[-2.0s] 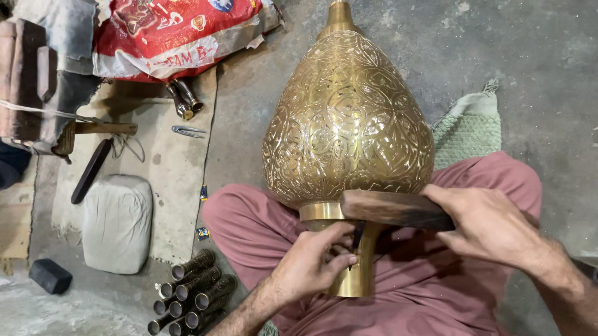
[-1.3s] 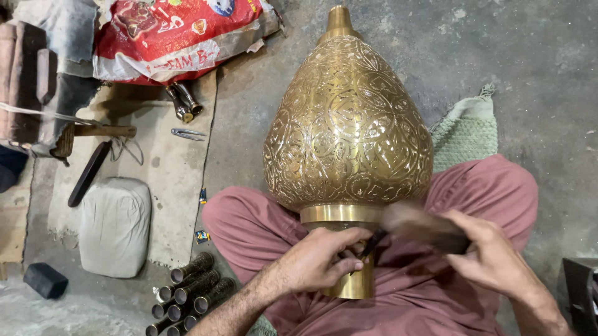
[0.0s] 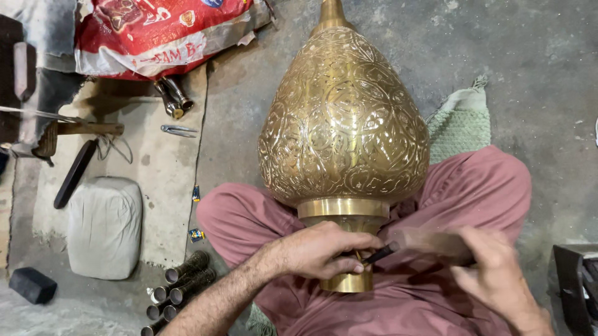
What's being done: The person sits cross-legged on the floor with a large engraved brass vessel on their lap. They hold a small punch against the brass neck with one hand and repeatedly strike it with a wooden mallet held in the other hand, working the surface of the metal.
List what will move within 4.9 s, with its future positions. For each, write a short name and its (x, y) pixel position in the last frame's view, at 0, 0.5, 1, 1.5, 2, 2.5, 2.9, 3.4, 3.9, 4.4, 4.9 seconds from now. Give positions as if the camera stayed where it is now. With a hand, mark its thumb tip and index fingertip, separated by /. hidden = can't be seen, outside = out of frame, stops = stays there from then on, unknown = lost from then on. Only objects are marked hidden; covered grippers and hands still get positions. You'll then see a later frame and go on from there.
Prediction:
large engraved brass vessel: (343, 137) (343, 137) (343, 137) (343, 137) (343, 137) (340, 142) (343, 140) (354, 144) (332, 151) stops
small dark metal punch: (379, 255) (377, 257) (369, 258) (362, 256) (354, 258) (256, 211) (272, 208) (259, 189) (244, 229) (236, 221) (225, 227)
flat wooden mallet: (448, 247) (447, 250) (462, 248) (474, 225) (427, 224) (456, 193) (444, 188) (423, 221) (454, 187) (283, 174) (232, 194)
left hand: (364, 273)/(384, 244) (359, 276)/(378, 250) (351, 277)/(370, 250) (350, 278)/(364, 249) (343, 278)/(352, 247) (268, 224)/(257, 201) (279, 226)/(273, 201) (266, 212)/(262, 180) (248, 248)/(249, 224) (232, 235)/(243, 214) (219, 243)/(231, 219)
right hand: (453, 263)/(458, 235) (456, 268)/(451, 237) (443, 259)/(443, 238) (441, 245)/(446, 233) (441, 251)/(434, 219) (435, 203)/(436, 181) (421, 194)/(420, 193) (400, 216)/(402, 211) (423, 212)/(433, 202) (300, 207)/(288, 154) (244, 213)/(239, 170)

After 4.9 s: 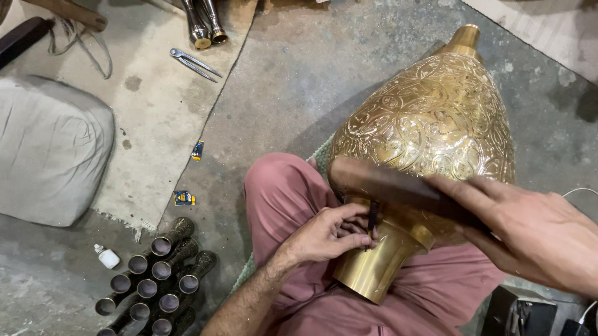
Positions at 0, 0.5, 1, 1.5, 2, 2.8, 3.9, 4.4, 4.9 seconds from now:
small dark metal punch: (372, 221) (367, 224) (370, 223) (373, 222) (376, 223) (374, 226) (371, 231) (371, 234) (376, 240)
flat wooden mallet: (419, 194) (408, 188) (410, 182) (419, 187) (421, 198) (417, 186) (408, 183) (409, 195) (414, 209)
left hand: (368, 240)/(377, 214) (364, 241)/(370, 214) (368, 240)/(376, 214) (371, 240)/(375, 213) (376, 245)/(374, 213) (381, 248)/(370, 216) (380, 255)/(373, 226) (384, 259)/(372, 229) (387, 259)/(371, 229)
right hand: (464, 231)/(437, 171) (443, 225)/(419, 166) (451, 225)/(426, 164) (463, 225)/(432, 170) (460, 217)/(429, 170) (459, 227)/(422, 172) (442, 226)/(412, 168) (438, 235)/(411, 179) (448, 240)/(418, 181)

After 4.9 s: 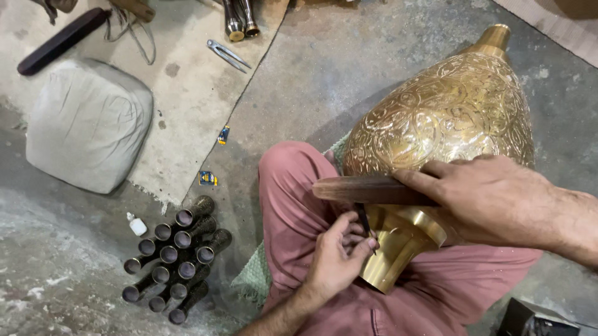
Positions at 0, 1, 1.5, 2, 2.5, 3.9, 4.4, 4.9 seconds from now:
small dark metal punch: (364, 222) (366, 231) (367, 234) (367, 236) (370, 237) (415, 237) (415, 241) (409, 241)
flat wooden mallet: (397, 190) (391, 183) (393, 177) (401, 202) (399, 197) (515, 206) (483, 224) (476, 215)
left hand: (372, 241)/(361, 213) (379, 249)/(362, 224) (380, 253)/(370, 227) (382, 256)/(368, 232) (383, 255)/(373, 232) (406, 255)/(415, 229) (408, 261)/(415, 233) (406, 262)/(407, 233)
right hand: (425, 220)/(405, 165) (442, 227)/(393, 161) (435, 222)/(406, 151) (452, 236)/(393, 175) (454, 226)/(395, 171) (527, 252)/(546, 200) (508, 270)/(510, 212) (506, 266)/(490, 206)

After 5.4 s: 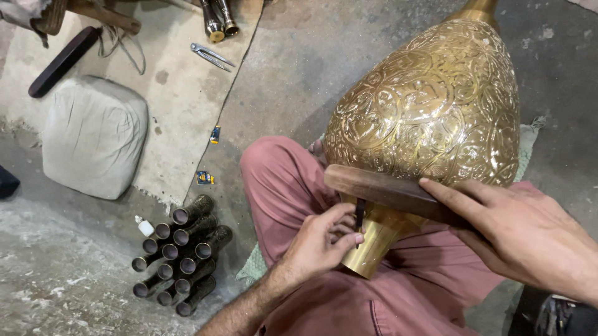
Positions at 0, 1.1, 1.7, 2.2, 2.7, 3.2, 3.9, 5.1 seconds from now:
small dark metal punch: (360, 218) (357, 221) (359, 220) (360, 222) (361, 222) (358, 220) (357, 219) (369, 228)
flat wooden mallet: (409, 197) (403, 182) (406, 173) (404, 178) (408, 193) (404, 177) (394, 170) (413, 180)
left hand: (361, 239)/(356, 208) (363, 241)/(354, 211) (363, 241)/(357, 212) (366, 244)/(357, 214) (366, 243)/(358, 215) (367, 241)/(361, 215) (368, 241)/(359, 215) (381, 248)/(371, 221)
right hand: (457, 226)/(429, 169) (457, 218)/(429, 165) (453, 217)/(429, 158) (454, 214)/(423, 161) (458, 213)/(419, 165) (457, 209)/(423, 161) (453, 200)/(410, 161) (475, 210)/(426, 170)

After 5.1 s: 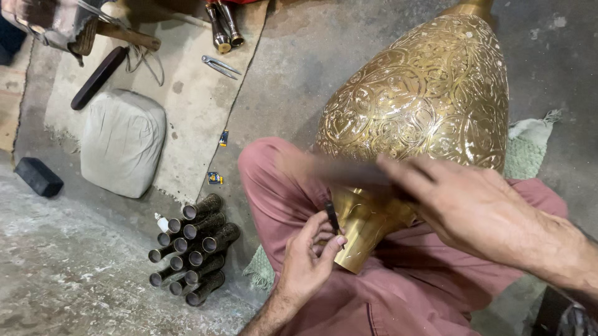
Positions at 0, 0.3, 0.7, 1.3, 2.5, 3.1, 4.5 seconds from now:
small dark metal punch: (334, 220) (339, 226) (340, 222) (349, 228) (379, 239) (394, 269) (311, 213)
flat wooden mallet: (369, 174) (378, 198) (387, 173) (399, 202) (477, 230) (437, 281) (495, 218)
left hand: (342, 239)/(336, 214) (345, 243)/(336, 219) (348, 243)/(342, 215) (352, 246)/(345, 221) (367, 258)/(380, 230) (369, 272)/(396, 265) (321, 229)/(316, 215)
right hand: (428, 202)/(380, 164) (440, 210)/(397, 171) (450, 211)/(408, 167) (458, 216)/(417, 178) (448, 265)/(464, 236) (425, 295)/(435, 278) (471, 244)/(473, 211)

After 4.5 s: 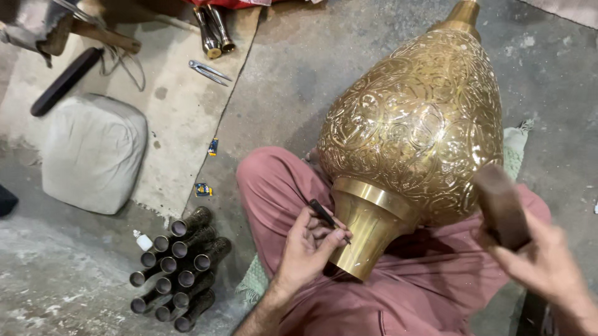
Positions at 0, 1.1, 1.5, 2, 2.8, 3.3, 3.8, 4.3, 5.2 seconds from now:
large engraved brass vessel: (411, 138) (411, 138) (411, 138) (411, 138) (411, 138) (403, 143) (416, 153) (422, 166) (422, 166)
small dark metal punch: (327, 218) (313, 221) (314, 224) (324, 218) (329, 195) (334, 249) (390, 271) (451, 250) (460, 268)
flat wooden mallet: (505, 215) (347, 147) (333, 166) (357, 161) (474, 222) (498, 227) (532, 214) (510, 283) (468, 286)
left hand: (338, 234)/(332, 219) (327, 233)/(319, 224) (328, 235)/(320, 226) (333, 233)/(330, 220) (337, 217)/(336, 194) (351, 253)/(339, 241) (402, 286)/(395, 266) (418, 258)/(469, 249) (431, 269)/(475, 276)
right hand: (483, 242)/(483, 209) (395, 157)/(386, 129) (372, 164)/(366, 149) (401, 156)/(397, 145) (455, 250)/(469, 219) (461, 235)/(474, 223) (498, 225)/(507, 206) (475, 286)/(484, 280) (448, 290)/(471, 282)

